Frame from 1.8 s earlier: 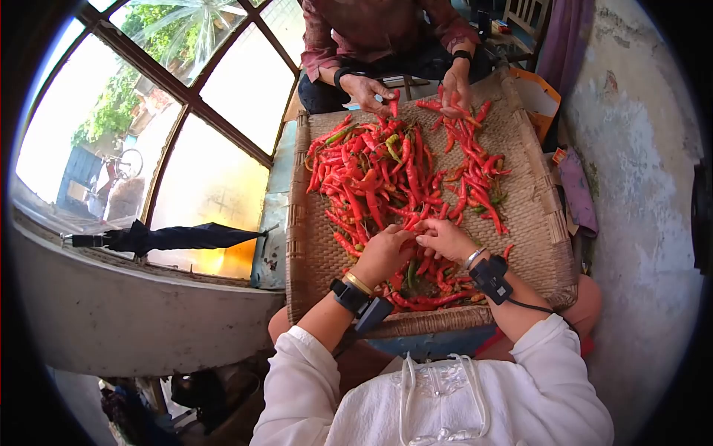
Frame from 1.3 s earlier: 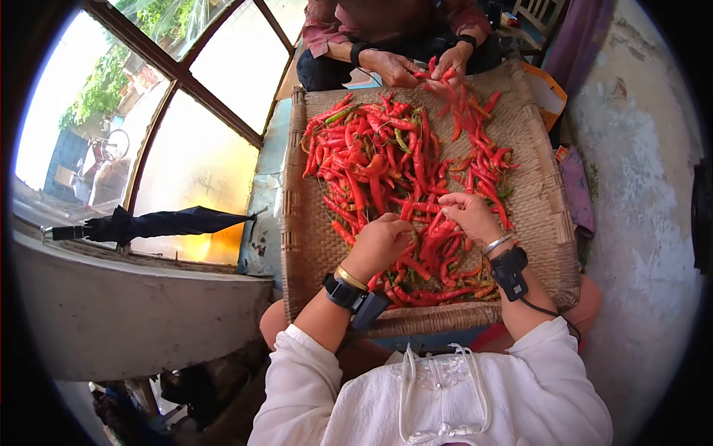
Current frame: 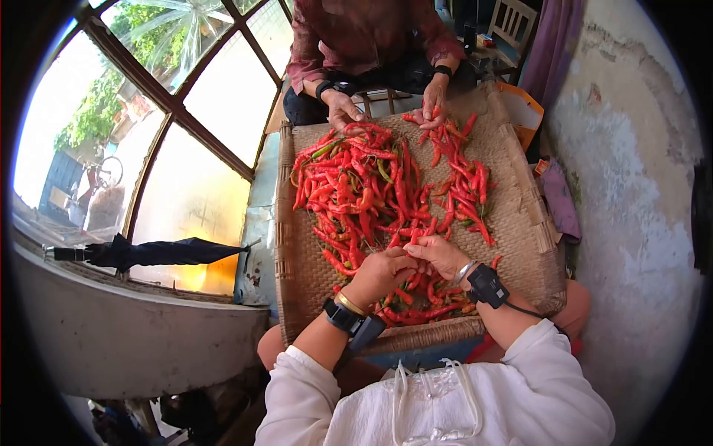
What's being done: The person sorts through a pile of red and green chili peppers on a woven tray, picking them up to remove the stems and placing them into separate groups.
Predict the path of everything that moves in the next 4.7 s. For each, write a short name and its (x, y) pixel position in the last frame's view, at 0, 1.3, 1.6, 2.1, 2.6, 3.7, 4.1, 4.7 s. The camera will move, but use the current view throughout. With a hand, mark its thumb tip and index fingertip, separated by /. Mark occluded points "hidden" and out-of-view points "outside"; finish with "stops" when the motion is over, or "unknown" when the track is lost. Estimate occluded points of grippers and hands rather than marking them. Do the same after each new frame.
long red chili pepper: (414, 248) (423, 231) hidden hidden hidden hidden hidden hidden
left hand: (409, 270)/(413, 264) (405, 266)/(397, 257) (403, 279)/(393, 273) (402, 264)/(398, 256) (396, 243)/(394, 237) (390, 247)/(384, 242) (408, 270)/(402, 264) (397, 268)/(390, 267)
right hand: (411, 245)/(410, 254) (443, 213)/(443, 218) (444, 214)/(439, 214) (411, 255)/(407, 250) (405, 263)/(404, 270) (411, 250)/(406, 245) (411, 249)/(413, 253) (431, 224)/(424, 223)

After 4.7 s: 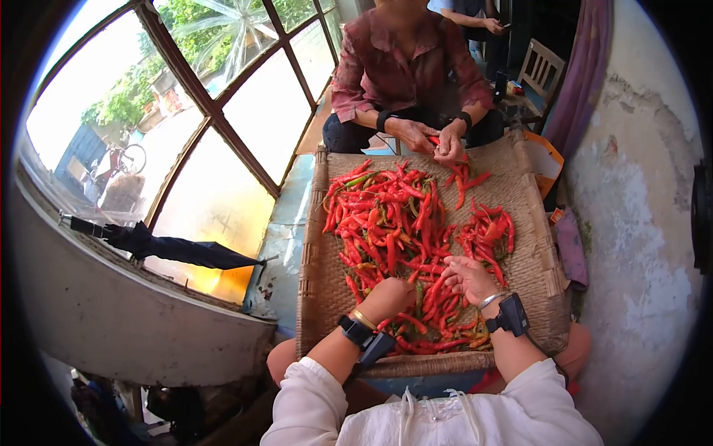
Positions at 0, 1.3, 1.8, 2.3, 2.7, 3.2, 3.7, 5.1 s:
left hand: (416, 300)/(409, 297) (405, 301)/(402, 294) (400, 293)/(396, 291) (404, 275)/(405, 265) (428, 307)/(409, 305) (420, 288)/(411, 286) (414, 288)/(409, 281) (421, 292)/(420, 286)
right hand: (453, 262)/(446, 260) (425, 299)/(423, 288) (423, 300)/(420, 286) (428, 282)/(429, 289) (441, 273)/(438, 276) (433, 298)/(433, 290) (446, 282)/(446, 277) (443, 283)/(439, 281)

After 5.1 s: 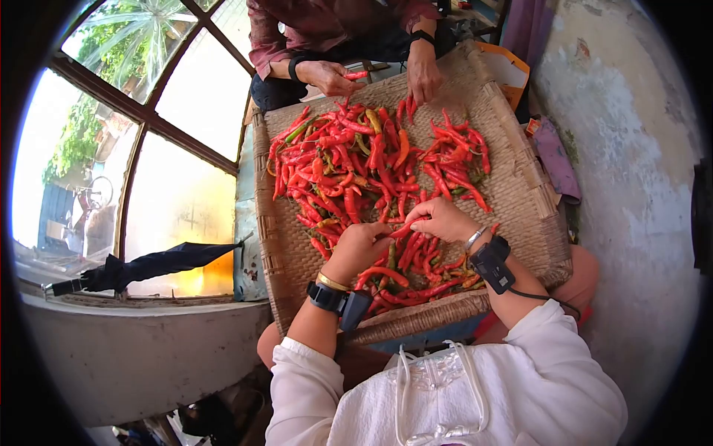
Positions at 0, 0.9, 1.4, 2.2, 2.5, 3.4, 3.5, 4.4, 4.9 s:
red chili pepper: hidden hidden hidden (360, 205) (394, 225) hidden hidden hidden hidden
left hand: (390, 240)/(388, 233) (385, 250)/(378, 245) (379, 241)/(376, 236) (358, 213)/(346, 206) (393, 235)/(390, 226) (376, 260)/(377, 244) (382, 270)/(385, 259) (394, 236)/(393, 233) (385, 268)/(382, 260)
right hand: (412, 225)/(409, 223) (421, 198)/(419, 188) (393, 234)/(391, 227) (420, 189)/(414, 185) (390, 232)/(388, 223) (421, 245)/(415, 229) (430, 255)/(420, 240) (439, 219)/(438, 222) (434, 218)/(426, 214)

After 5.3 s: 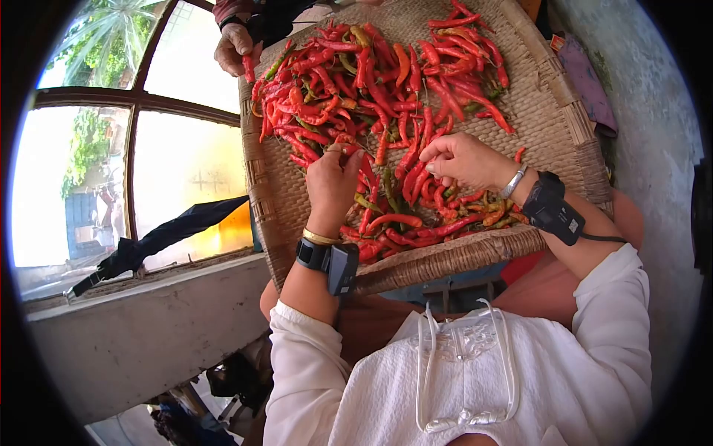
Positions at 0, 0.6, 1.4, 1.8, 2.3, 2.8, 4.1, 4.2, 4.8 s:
curved red chili pepper: (360, 159) (397, 167) hidden hidden hidden hidden hidden hidden hidden
plump red chili pepper: hidden hidden (349, 181) (349, 181) (355, 186) (408, 168) hidden hidden hidden
left hand: (363, 159)/(354, 157) (387, 161)/(388, 158) (302, 156)/(277, 150) (328, 161)/(320, 149) (330, 188)/(337, 174) (393, 191)/(390, 178) (396, 179)/(388, 178) (352, 159)/(342, 159) (356, 173)/(352, 171)
right hand: (428, 169)/(422, 164) (418, 183)/(413, 178) (437, 128)/(430, 132) (435, 152)/(430, 154) (432, 168)/(427, 168) (422, 178)/(413, 169) (426, 175)/(425, 176) (433, 157)/(432, 160) (386, 141)/(384, 140)

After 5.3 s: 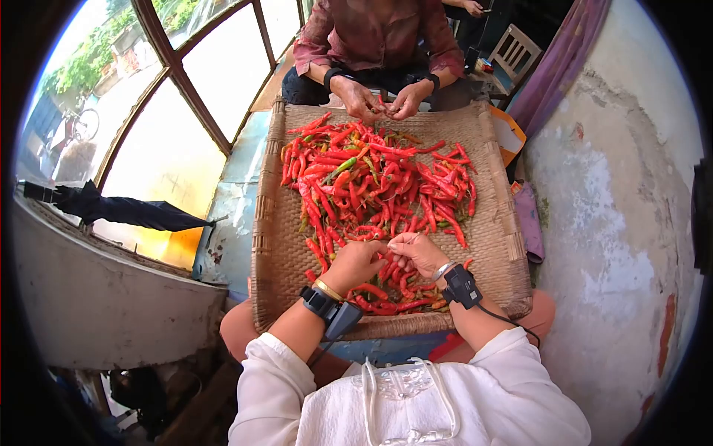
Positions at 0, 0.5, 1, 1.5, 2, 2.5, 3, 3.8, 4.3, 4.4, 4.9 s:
slender orange-red chili pepper: hidden hidden (380, 256) (390, 234) hidden hidden hidden hidden hidden hidden hidden
long red chili pepper: hidden hidden hidden hidden hidden (361, 249) (363, 248) (380, 246) (397, 222) (446, 200) hidden
left hand: (383, 263)/(382, 253) (377, 252)/(375, 231) (373, 265)/(372, 252) (367, 251)/(362, 247) (369, 268)/(366, 259) (363, 235)/(362, 230) (352, 214)/(353, 215) (365, 222)/(366, 222) (368, 228)/(369, 226) (367, 234)/(365, 227) (383, 256)/(388, 238)
right hand: (392, 243)/(391, 248) (402, 230)/(403, 220) (383, 264)/(386, 256) (416, 238)/(416, 239) (416, 228)/(416, 222) (396, 253)/(391, 247) (408, 244)/(408, 240) (455, 193)/(449, 188) (410, 229)/(404, 231) (443, 197)/(433, 195) (398, 233)/(395, 230)

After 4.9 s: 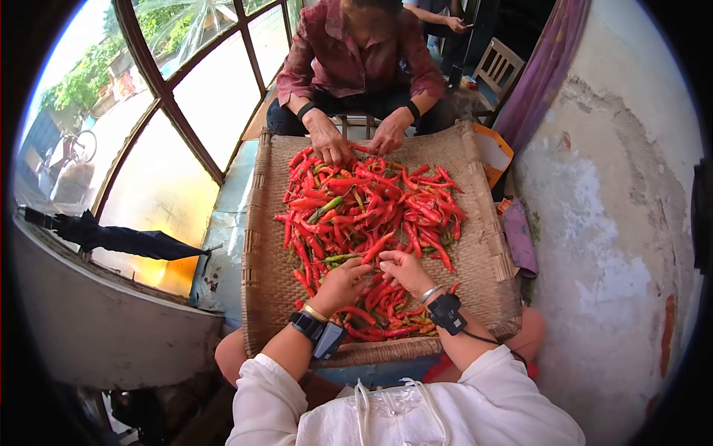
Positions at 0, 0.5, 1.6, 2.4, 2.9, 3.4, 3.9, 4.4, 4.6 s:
left hand: (367, 285)/(371, 267) (334, 257)/(324, 230) (345, 262)/(340, 239) (363, 279)/(363, 271) (376, 294)/(373, 285) (371, 279)/(374, 276) (374, 275)/(377, 271) (365, 262)/(373, 262) (359, 268)/(359, 260)
right hand: (381, 262)/(379, 259) (442, 220)/(435, 213) (382, 264)/(380, 259) (393, 245)/(392, 248) (398, 254)/(400, 260) (419, 250)/(420, 257) (383, 273)/(380, 265) (382, 282)/(384, 288) (433, 228)/(424, 230)

